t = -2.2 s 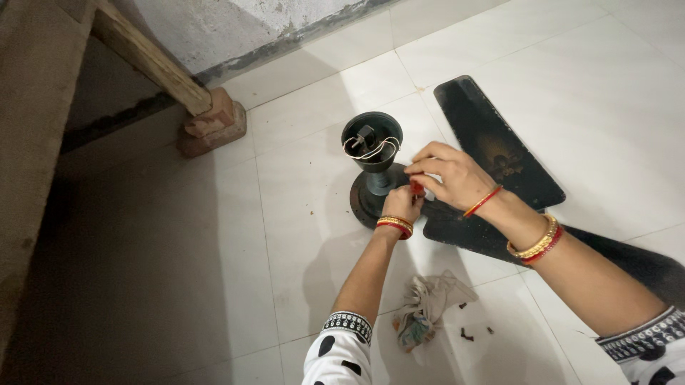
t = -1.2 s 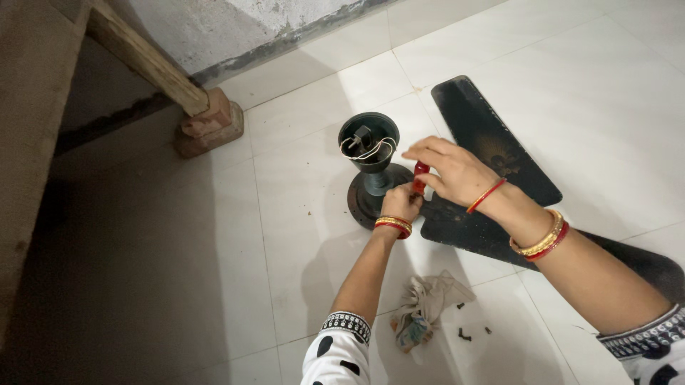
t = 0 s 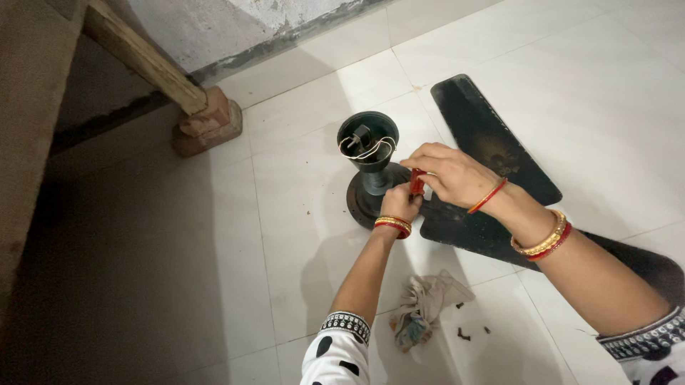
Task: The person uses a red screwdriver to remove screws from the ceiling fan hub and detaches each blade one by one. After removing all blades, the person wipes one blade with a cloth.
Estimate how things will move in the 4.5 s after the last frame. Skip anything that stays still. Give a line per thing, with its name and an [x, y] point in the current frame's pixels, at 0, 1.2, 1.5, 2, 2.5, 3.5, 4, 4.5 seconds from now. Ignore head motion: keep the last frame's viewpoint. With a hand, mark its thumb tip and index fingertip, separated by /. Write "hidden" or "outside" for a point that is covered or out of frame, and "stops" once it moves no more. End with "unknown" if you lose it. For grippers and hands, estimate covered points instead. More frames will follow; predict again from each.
red-handled screwdriver: [416, 186] [405, 187] [404, 184] [405, 182] [413, 187] [414, 186] [426, 177] [427, 175]
left hand: [419, 196]/[418, 190] [414, 195]/[412, 190] [414, 193]/[408, 191] [412, 195]/[412, 185] [420, 197]/[415, 188] [431, 210]/[420, 200] [427, 201]/[422, 193] [430, 184]/[425, 178]
right hand: [415, 178]/[403, 162] [433, 190]/[426, 183] [419, 215]/[420, 207] [424, 206]/[419, 201] [422, 210]/[418, 199] [440, 253]/[439, 251] [447, 221]/[435, 212] [423, 167]/[414, 148]

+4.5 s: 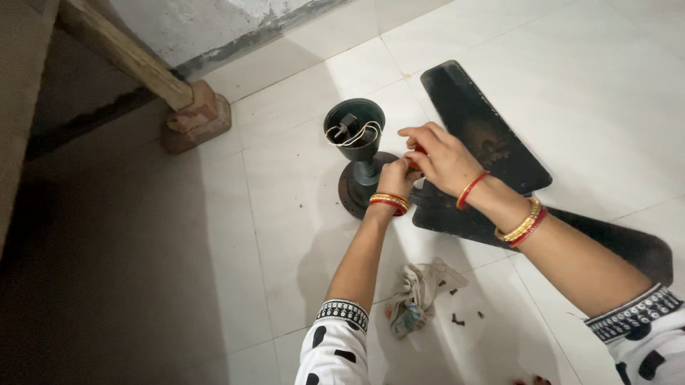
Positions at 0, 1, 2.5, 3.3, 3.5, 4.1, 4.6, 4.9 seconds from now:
left hand: [420, 170]/[416, 164] [408, 168]/[408, 166] [422, 168]/[415, 160] [417, 171]/[405, 134] [423, 171]/[413, 138] [425, 170]/[415, 145] [425, 167]/[416, 141] [426, 165]/[415, 140]
right hand: [411, 152]/[401, 133] [400, 157]/[395, 122] [403, 151]/[432, 143] [398, 167]/[404, 136] [404, 155]/[429, 140] [409, 168]/[403, 155] [408, 165]/[421, 139] [411, 166]/[421, 141]

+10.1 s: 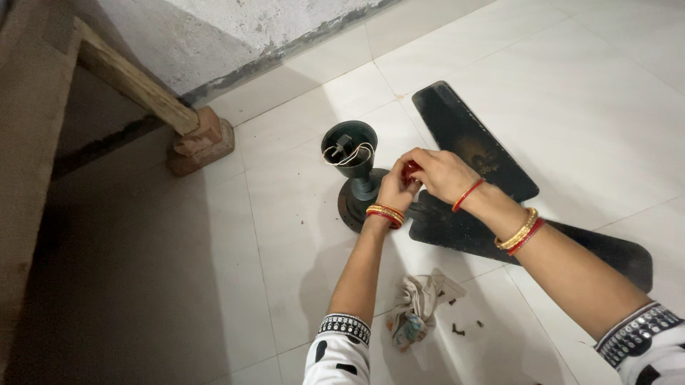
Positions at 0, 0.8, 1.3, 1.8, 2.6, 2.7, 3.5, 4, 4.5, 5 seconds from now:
red-handled screwdriver: [410, 172] [408, 175] [409, 177] [408, 170] [392, 194] [396, 202] [402, 221] [401, 221] [403, 221] [402, 229]
left hand: [417, 182]/[412, 159] [419, 180]/[413, 161] [420, 182]/[416, 165] [419, 182]/[415, 166] [400, 193]/[395, 186] [401, 202]/[396, 196] [405, 230]/[400, 209] [403, 229]/[399, 210] [404, 231]/[400, 210] [403, 235]/[405, 213]
right hand: [411, 173]/[405, 160] [411, 176]/[396, 162] [411, 166]/[425, 162] [404, 175]/[408, 160] [419, 189]/[414, 187] [418, 195]/[413, 193] [418, 202]/[415, 194] [413, 200]/[415, 196] [413, 199]/[415, 197] [411, 197]/[413, 192]

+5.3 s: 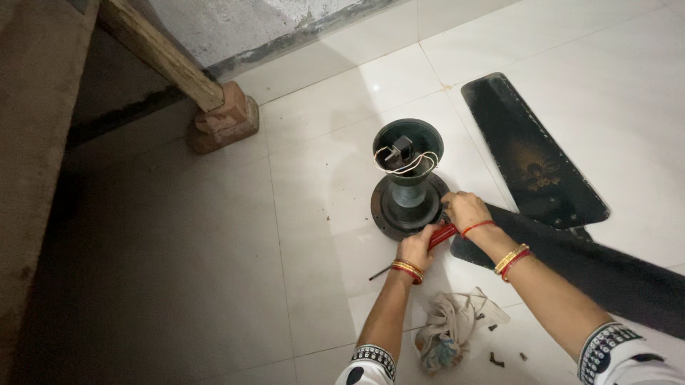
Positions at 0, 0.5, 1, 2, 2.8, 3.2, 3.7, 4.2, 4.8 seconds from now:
red-handled screwdriver: [432, 241] [434, 242] [434, 243] [434, 244] [445, 225] [486, 225] [502, 209] [510, 201] [537, 197]
dusty black fan blade: [584, 264] [584, 264] [584, 264] [584, 264] [584, 264] [584, 264] [572, 275] [575, 268] [556, 256]
black fan blade with gold motif: [532, 154] [532, 154] [532, 154] [532, 154] [532, 154] [532, 154] [528, 154] [542, 144] [579, 143]
black fan blade: hidden hidden hidden hidden hidden hidden hidden [500, 131] [534, 141]
small dark screw: hidden hidden hidden [444, 212] [472, 334] stops
left hand: [430, 248]/[438, 226] [431, 251]/[438, 227] [432, 250]/[440, 226] [432, 251]/[440, 229] [465, 224]/[457, 208] [495, 224]/[487, 215] [495, 293]/[493, 242] [491, 265]/[504, 250] [479, 254]/[484, 247]
right hand: [447, 208]/[444, 201] [446, 209]/[448, 207] [448, 210]/[451, 208] [457, 212]/[446, 208] [464, 263]/[458, 247] [505, 232]/[494, 242] [506, 213]/[501, 207] [510, 209]/[504, 192] [534, 210]/[528, 185]

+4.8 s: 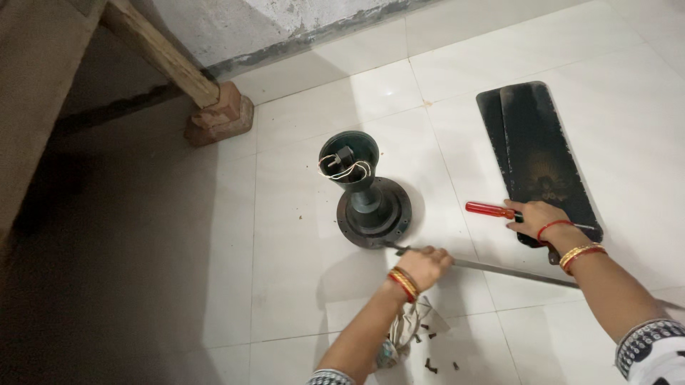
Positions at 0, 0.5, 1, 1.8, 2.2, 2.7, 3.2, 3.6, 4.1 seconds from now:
red-handled screwdriver: [510, 214] [504, 231] [489, 231] [464, 229] stops
dusty black fan blade: [519, 274] [458, 269] [421, 250] [441, 269] [447, 268] [442, 271] [454, 263] stops
crumpled white and blue cloth: [404, 332] [404, 332] [404, 332] [388, 345] [394, 338] [409, 284] [389, 277] [386, 273] [329, 287]
left hand: [440, 265]/[446, 259] [367, 264]/[369, 256] [345, 260]/[347, 256] [368, 265]/[371, 257] [370, 265]/[372, 249] [347, 274]/[349, 258] [345, 280]/[347, 277] [344, 278]/[345, 275] [340, 262]/[350, 264]
right hand: [507, 226]/[505, 201] [524, 227]/[506, 226] [510, 246]/[512, 231] [414, 337]/[406, 317] [408, 344]/[402, 331] [423, 276]/[414, 248] [379, 309]/[378, 276] [388, 301]/[387, 281] [337, 311]/[330, 292]

